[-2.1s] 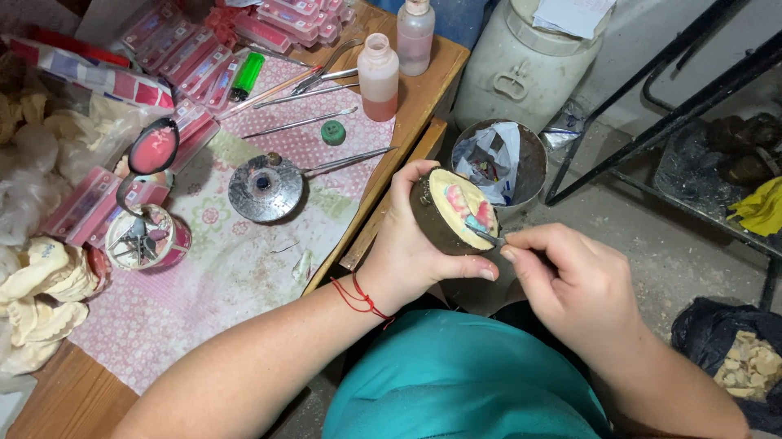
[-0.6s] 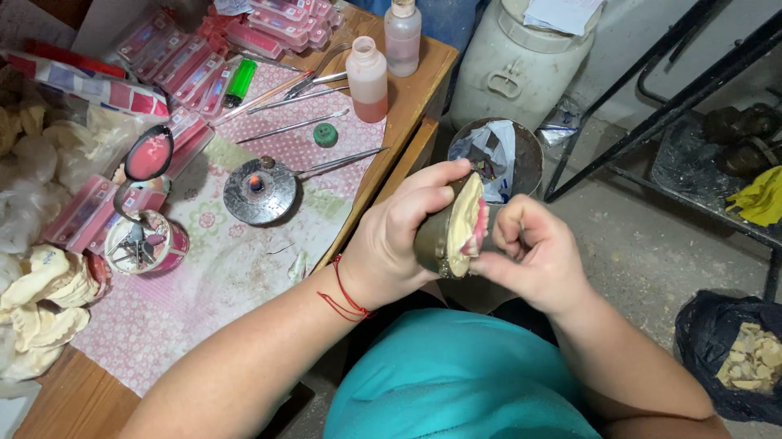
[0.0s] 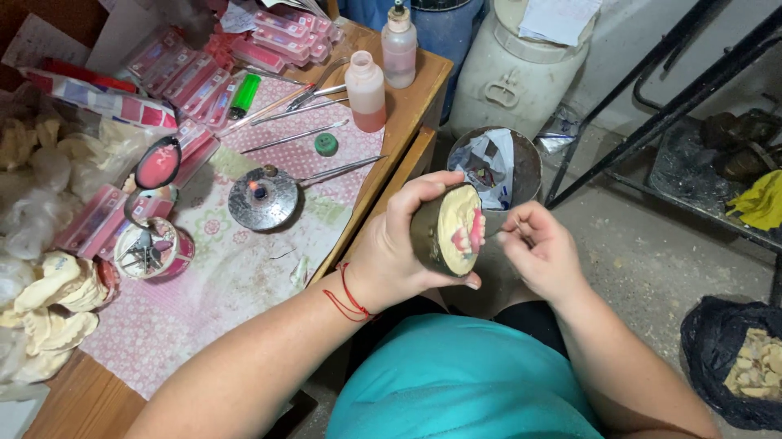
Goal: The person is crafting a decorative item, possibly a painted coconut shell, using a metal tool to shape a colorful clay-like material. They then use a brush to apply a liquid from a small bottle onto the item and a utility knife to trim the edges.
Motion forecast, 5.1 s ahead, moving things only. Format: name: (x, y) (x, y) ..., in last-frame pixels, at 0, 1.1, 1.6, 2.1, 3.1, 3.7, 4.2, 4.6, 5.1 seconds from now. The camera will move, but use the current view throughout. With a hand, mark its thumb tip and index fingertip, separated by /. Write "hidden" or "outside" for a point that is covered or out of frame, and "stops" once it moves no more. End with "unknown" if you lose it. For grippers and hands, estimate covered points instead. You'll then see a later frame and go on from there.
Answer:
metal dental flask with plaster and pink denture: (450, 230) (492, 285) (555, 201) outside outside outside stops
metal carving knife: (496, 235) (263, 271) hidden hidden hidden hidden (274, 278) stops
small pink bottle cap: hidden hidden outside outside outside outside outside (640, 252) (527, 205)
open plastic bottle of orange liquid: (365, 93) (365, 93) (365, 93) (365, 93) (365, 93) (365, 93) (365, 93) (365, 93) (395, 98)
left hand: (475, 294)/(439, 192) (494, 334)/(479, 221) (601, 235)/(590, 218) outside outside outside outside (674, 257)/(612, 234) (567, 208)/(498, 187)
right hand: (500, 237)/(507, 234) (398, 379)/(362, 203) (643, 254)/(655, 213) outside outside outside outside (430, 131)/(412, 68) (400, 132)/(374, 69)

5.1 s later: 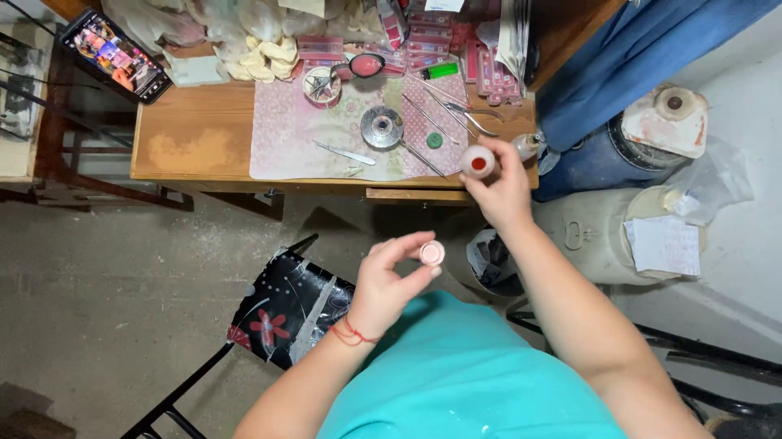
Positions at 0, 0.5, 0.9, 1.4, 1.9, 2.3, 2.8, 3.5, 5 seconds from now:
small pink bottle cap: (431, 252) (494, 244) (508, 249) (510, 245) (492, 237) (446, 278) (428, 290) (546, 366) outside
open plastic bottle of orange liquid: (479, 163) (536, 204) (552, 210) (553, 208) (519, 208) (471, 164) (461, 156) hidden hidden
left hand: (440, 271)/(432, 236) (509, 263)/(504, 220) (517, 268)/(514, 228) (521, 265)/(515, 224) (513, 256)/(505, 215) (452, 295)/(449, 261) (432, 305)/(429, 274) (542, 371)/(550, 370) outside
right hand: (458, 177)/(483, 144) (528, 211)/(536, 196) (544, 215)/(550, 203) (544, 213)/(549, 205) (508, 221)/(521, 187) (461, 178)/(480, 145) (463, 187)/(477, 157) outside outside

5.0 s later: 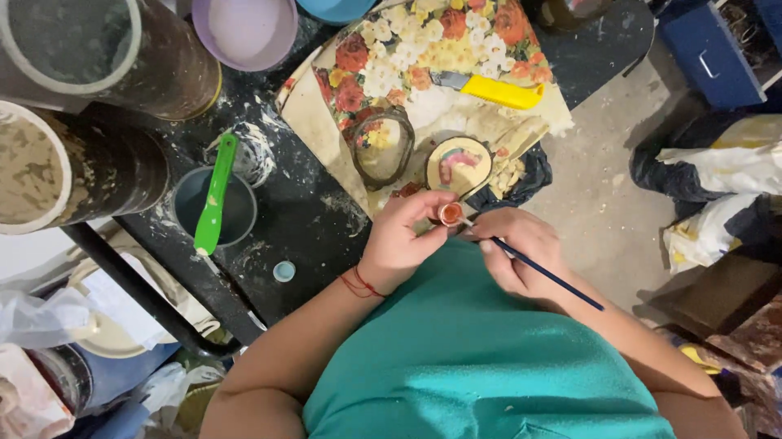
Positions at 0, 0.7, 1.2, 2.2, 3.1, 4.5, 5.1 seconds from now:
small pink bottle cap: (451, 213) (445, 228) (442, 231) (449, 234) (446, 214) (420, 238) (414, 236)
dark blue paintbrush: (532, 265) (521, 171) (512, 174) (551, 172) (516, 258) (436, 135) (422, 119)
left hand: (451, 226)/(455, 194) (453, 237)/(451, 211) (448, 240)/(447, 214) (454, 246)/(458, 218) (444, 228)/(446, 198) (422, 249)/(424, 225) (415, 250)/(419, 226)
right hand: (483, 244)/(475, 235) (482, 169)/(476, 176) (475, 171)/(469, 174) (511, 163)/(502, 164) (475, 240)/(465, 235) (428, 170)/(432, 170) (414, 145)/(419, 149)

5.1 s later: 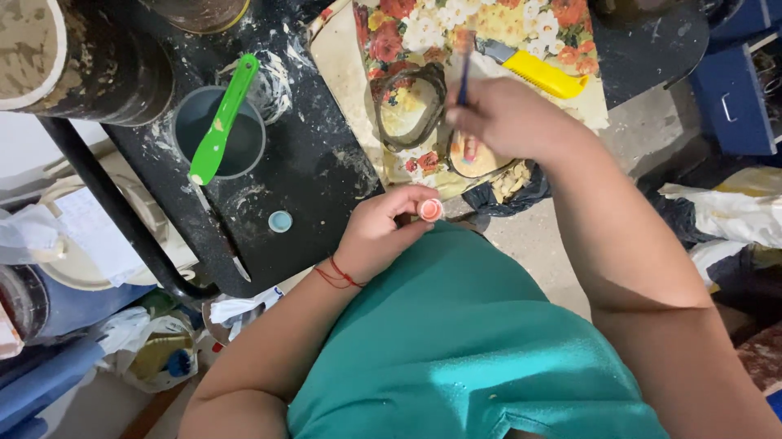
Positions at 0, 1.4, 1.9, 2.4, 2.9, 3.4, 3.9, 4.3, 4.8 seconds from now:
small pink bottle cap: (430, 210) (443, 186) (438, 195) (443, 198) (442, 199) (454, 203) (459, 208) stops
dark blue paintbrush: (463, 88) (538, 116) (516, 70) (523, 82) (544, 75) (575, 120) (607, 150) (592, 165) (591, 176)
left hand: (427, 224)/(437, 201) (445, 200)/(447, 168) (439, 212)/(442, 181) (443, 215)/(446, 184) (445, 216)/(449, 187) (456, 221)/(464, 190) stops
right hand: (451, 112)/(454, 119) (512, 123)/(507, 125) (494, 97)/(492, 100) (498, 101)/(498, 110) (511, 95)/(505, 101) (537, 123)/(529, 124) (554, 142)/(545, 145) (544, 157)/(533, 159) (551, 161)/(539, 158)

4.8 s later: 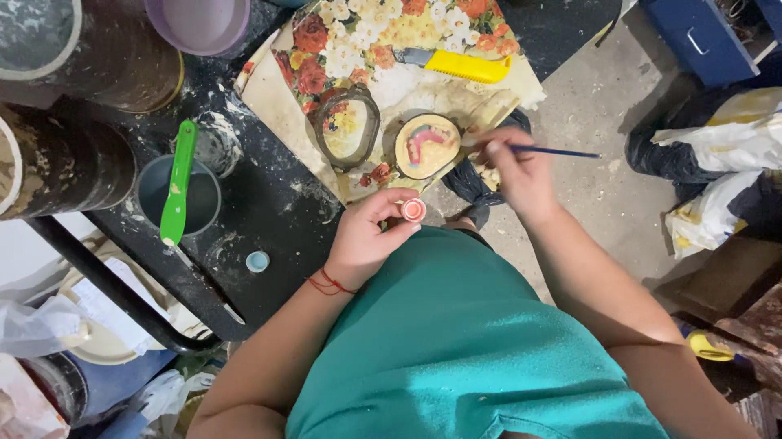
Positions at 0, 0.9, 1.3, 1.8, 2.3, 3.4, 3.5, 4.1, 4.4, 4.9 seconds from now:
small pink bottle cap: (413, 210) (407, 204) (408, 210) (402, 207) (395, 207) (403, 214) stops
dark blue paintbrush: (530, 149) (526, 151) (526, 110) (514, 81) (465, 53) (434, 70) (430, 74) (431, 82) (451, 157) (478, 166)
left hand: (420, 223)/(418, 195) (417, 219)/(414, 189) (416, 223)/(416, 194) (409, 222)/(409, 191) (401, 224)/(399, 196) (407, 230)/(404, 200) stops
right hand: (489, 144)/(478, 144) (473, 162)/(463, 170) (477, 122)/(469, 124) (470, 104)/(465, 106) (450, 91)/(446, 96) (429, 100)/(427, 102) (419, 104)/(417, 105) (407, 100)/(408, 108) (421, 163)/(419, 161) (439, 169)/(435, 169)

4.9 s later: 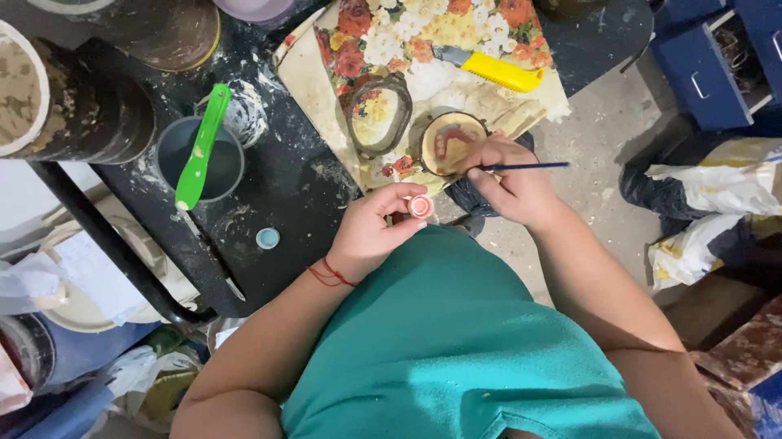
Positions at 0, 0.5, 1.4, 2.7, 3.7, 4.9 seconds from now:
dark blue paintbrush: (507, 167) (525, 148) (549, 130) (548, 126) (454, 71) (479, 74)
right hand: (468, 165)/(464, 165) (485, 143)/(479, 148) (517, 131)/(507, 135) (505, 125)/(499, 128) (439, 94)/(443, 108) (446, 92)/(454, 101)

